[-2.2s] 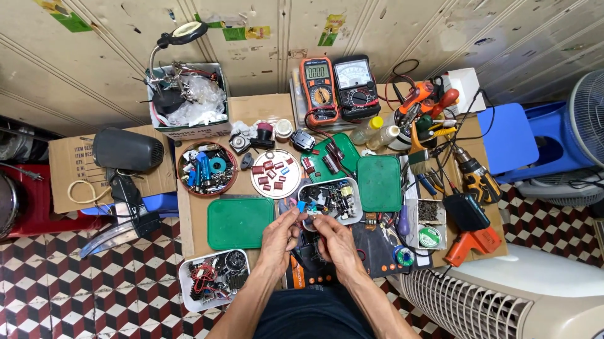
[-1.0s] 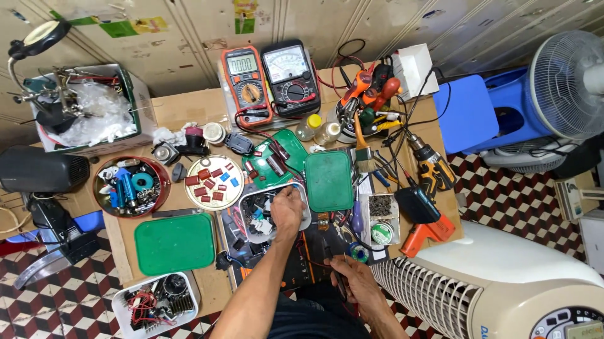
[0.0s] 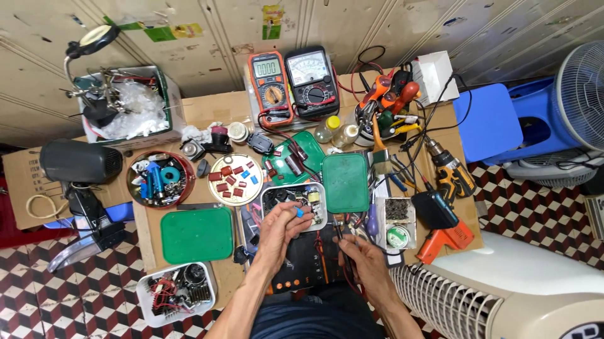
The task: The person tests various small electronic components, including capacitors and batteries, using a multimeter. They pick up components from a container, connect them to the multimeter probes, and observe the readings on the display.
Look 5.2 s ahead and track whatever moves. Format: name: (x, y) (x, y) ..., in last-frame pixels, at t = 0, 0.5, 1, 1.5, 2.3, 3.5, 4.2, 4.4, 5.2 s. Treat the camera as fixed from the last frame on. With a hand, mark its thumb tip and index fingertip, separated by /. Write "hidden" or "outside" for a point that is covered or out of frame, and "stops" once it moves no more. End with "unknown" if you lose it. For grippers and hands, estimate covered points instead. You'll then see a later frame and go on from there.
small blue capacitor: (300, 213) (280, 220) (273, 227) (266, 231) (268, 249) (277, 246) stops
black multimeter probe: (340, 235) (292, 246) (283, 253) (268, 260) (257, 279) (270, 271) stops
red multimeter probe: (343, 251) (309, 270) (298, 280) (288, 283) (282, 291) (282, 278) stops
left hand: (292, 209)/(298, 205) (277, 231)/(282, 215) (269, 237)/(272, 224) (268, 241)/(267, 224) (268, 257)/(271, 243) (276, 254)/(282, 243) stops
right hand: (343, 241)/(334, 240) (294, 261)/(294, 246) (283, 267)/(283, 252) (296, 259)/(291, 245) (279, 256)/(276, 245) (287, 252)/(282, 244) stops

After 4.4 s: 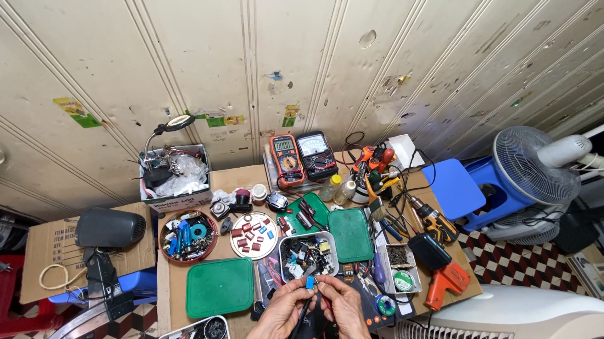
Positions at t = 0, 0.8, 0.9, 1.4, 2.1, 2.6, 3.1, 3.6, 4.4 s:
small blue capacitor: (311, 282) (310, 284) (310, 284) (310, 283) (311, 285) (311, 283) (318, 272) (301, 257) (277, 278)
black multimeter probe: (305, 308) (304, 310) (304, 310) (304, 309) (306, 311) (306, 308) (312, 300) (297, 292) hidden
red multimeter probe: (323, 303) (323, 305) (323, 305) (322, 304) (323, 307) (324, 306) (333, 302) (327, 306) (335, 322)
left hand: (311, 289)/(313, 281) (311, 290)/(314, 283) (311, 290)/(313, 283) (310, 291)/(313, 283) (311, 292)/(315, 285) (312, 289)/(315, 282) (317, 280)/(320, 273) (297, 262)/(299, 256) (276, 285)/(276, 278)
right hand: (321, 285)/(316, 279) (322, 286)/(316, 281) (321, 287)/(316, 281) (321, 286)/(316, 280) (322, 287)/(317, 282) (324, 285)/(318, 280) (329, 277)/(325, 271) (323, 288)/(319, 284) (287, 220)/(290, 203)

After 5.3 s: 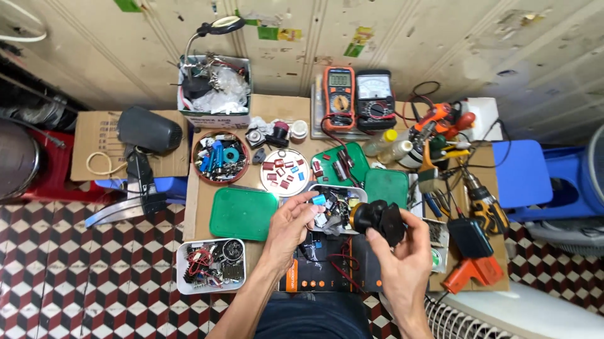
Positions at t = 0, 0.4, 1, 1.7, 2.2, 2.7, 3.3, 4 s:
black headlamp: (379, 220) (389, 310) (373, 316) (361, 312) (359, 305) (356, 299) (352, 294) (349, 290)
right hand: (372, 234)/(395, 212) (362, 290)/(408, 267) (357, 284)/(403, 264) (353, 283)/(395, 261) (352, 281)/(395, 259) (352, 279)/(395, 257) (350, 277)/(392, 255) (350, 278)/(390, 254)

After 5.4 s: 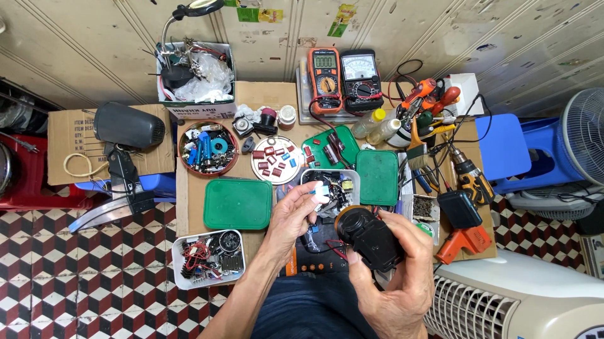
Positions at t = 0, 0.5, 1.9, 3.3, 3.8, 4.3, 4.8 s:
small blue capacitor: (320, 190) (319, 191) (318, 191) (316, 191) (315, 190) (273, 157) (270, 152)
black headlamp: (369, 237) (368, 236) (364, 238) (363, 235) (360, 231) (408, 209) (404, 173)
left hand: (316, 199)/(320, 187) (316, 199)/(319, 187) (315, 200)/(318, 186) (314, 201)/(317, 187) (313, 199)/(316, 186) (271, 167)/(267, 158) (280, 167)/(283, 161)
right hand: (351, 249)/(390, 221) (352, 250)/(389, 220) (348, 252)/(385, 221) (349, 248)/(384, 218) (348, 246)/(379, 213) (394, 222)/(423, 202) (393, 182)/(412, 173)

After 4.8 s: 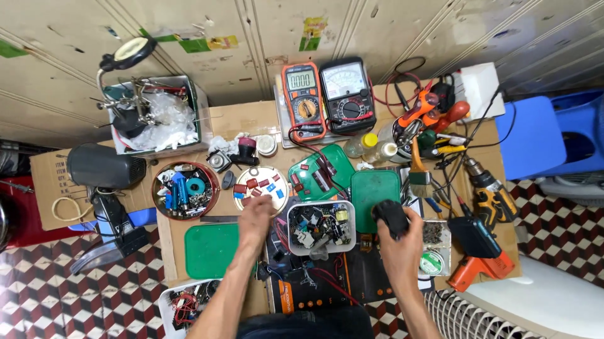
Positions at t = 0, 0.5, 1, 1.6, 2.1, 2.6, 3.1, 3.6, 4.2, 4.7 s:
black headlamp: (391, 218) (380, 191) stops
small clear plastic bag: (319, 249) (319, 249) (319, 249) (319, 249) (319, 249) (327, 254) (306, 246) (319, 234) (334, 219) (333, 232)
left hand: (259, 203)/(263, 195) (303, 227)/(301, 218) (318, 220)/(314, 219) (313, 231)/(318, 219) (326, 268)/(323, 246) (324, 262)/(322, 256) (304, 255)/(310, 261) (307, 259)/(301, 243) (310, 255)/(305, 240) (320, 249)/(327, 238)
right hand: (380, 223)/(404, 210) (372, 211)/(399, 189) (349, 261)/(354, 250) (331, 279)/(333, 267) (343, 229)/(340, 223) (350, 223)/(346, 218) (313, 252)/(311, 245) (344, 219)/(341, 210) (340, 225)/(342, 220) (343, 243)/(342, 230)

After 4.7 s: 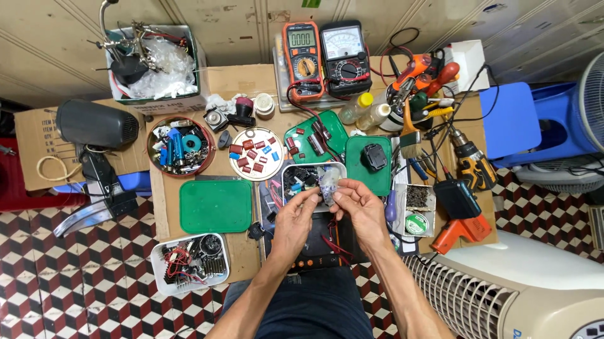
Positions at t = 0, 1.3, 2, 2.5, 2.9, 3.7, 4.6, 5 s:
small clear plastic bag: (328, 184) (314, 206) (308, 209) (309, 208) (307, 205) (317, 216) hidden hidden
left hand: (316, 199)/(322, 191) (304, 207)/(316, 204) (305, 214)/(315, 205) (301, 209)/(315, 209) (306, 209)/(313, 215) (317, 220)/(319, 224) (282, 238)/(284, 238) (280, 249)/(282, 247)
right hand: (337, 194)/(337, 183) (333, 216)/(334, 211) (334, 214)/(334, 207) (340, 207)/(341, 203) (334, 210)/(335, 204) (332, 226)/(329, 222) (330, 181)/(326, 175) (329, 178)/(323, 172)

